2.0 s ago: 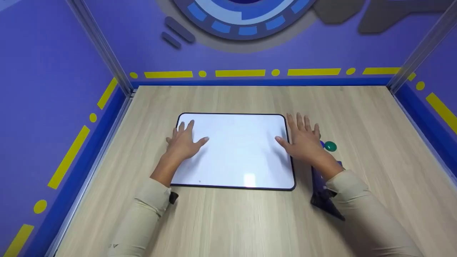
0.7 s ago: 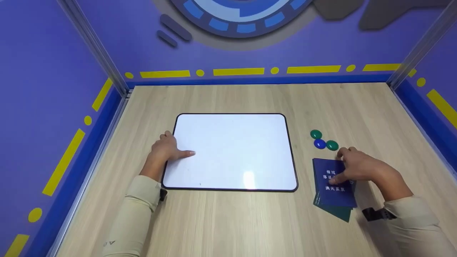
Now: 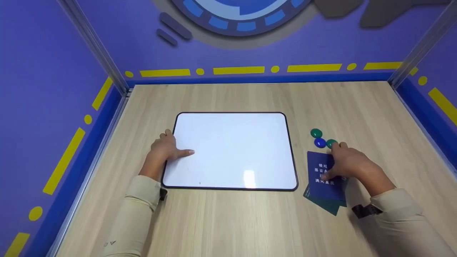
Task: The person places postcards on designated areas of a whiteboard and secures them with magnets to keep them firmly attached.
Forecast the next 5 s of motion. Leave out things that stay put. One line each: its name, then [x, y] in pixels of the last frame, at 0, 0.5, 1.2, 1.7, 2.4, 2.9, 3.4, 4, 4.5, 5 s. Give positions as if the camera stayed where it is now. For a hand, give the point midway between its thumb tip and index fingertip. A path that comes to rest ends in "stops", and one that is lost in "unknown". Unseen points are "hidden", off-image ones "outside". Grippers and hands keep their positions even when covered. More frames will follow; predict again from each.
dark blue postcard: [326, 176] [324, 175] [322, 169] [309, 158] [280, 154] [270, 149] stops
right hand: [329, 164] [328, 157] [329, 153] [322, 143] [289, 140] [277, 137] [274, 135] stops

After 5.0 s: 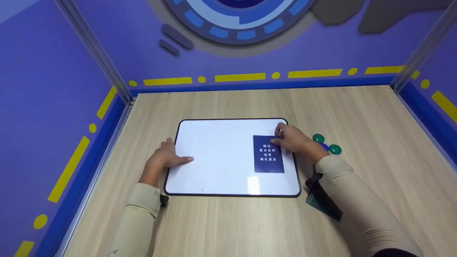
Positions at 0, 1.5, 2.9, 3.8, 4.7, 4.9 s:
green round magnet: [335, 149] [335, 148] [335, 144] [328, 136] [282, 141] [275, 141]
right hand: [275, 140] [335, 150] [335, 147] [328, 140] [282, 143] [276, 143]

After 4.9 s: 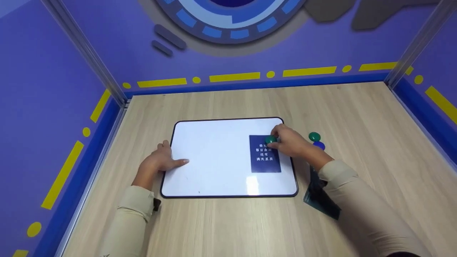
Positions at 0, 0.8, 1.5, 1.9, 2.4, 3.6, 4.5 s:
right hand: [272, 142] [264, 141] [264, 139] [263, 140] [266, 140] [267, 144] [306, 140]

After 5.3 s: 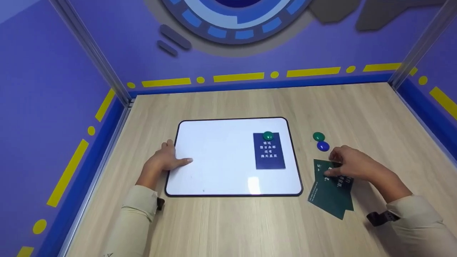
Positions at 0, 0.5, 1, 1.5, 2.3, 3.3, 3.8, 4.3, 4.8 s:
dark green postcard with sideways text: [331, 192] [330, 184] [328, 177] [329, 175] [323, 162] [255, 166] [240, 157] [237, 153] [237, 153]
right hand: [328, 169] [328, 171] [330, 167] [333, 159] [323, 142] [252, 150] [240, 143] [236, 139] [237, 138]

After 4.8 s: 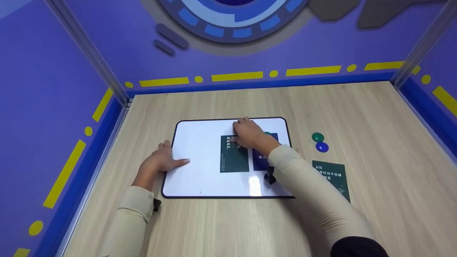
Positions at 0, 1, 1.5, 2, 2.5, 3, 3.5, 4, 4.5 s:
right hand: [234, 139] [235, 140] [236, 140] [259, 134] [307, 132] [323, 144] stops

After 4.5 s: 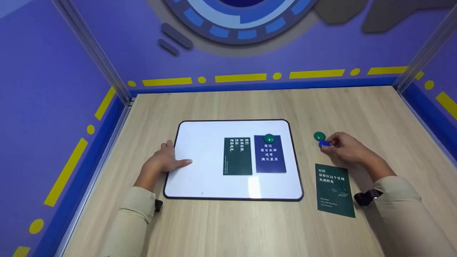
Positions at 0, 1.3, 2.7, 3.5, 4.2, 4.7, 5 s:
blue round magnet: [325, 143] [296, 133] [238, 140] stops
right hand: [326, 148] [299, 135] [240, 142] stops

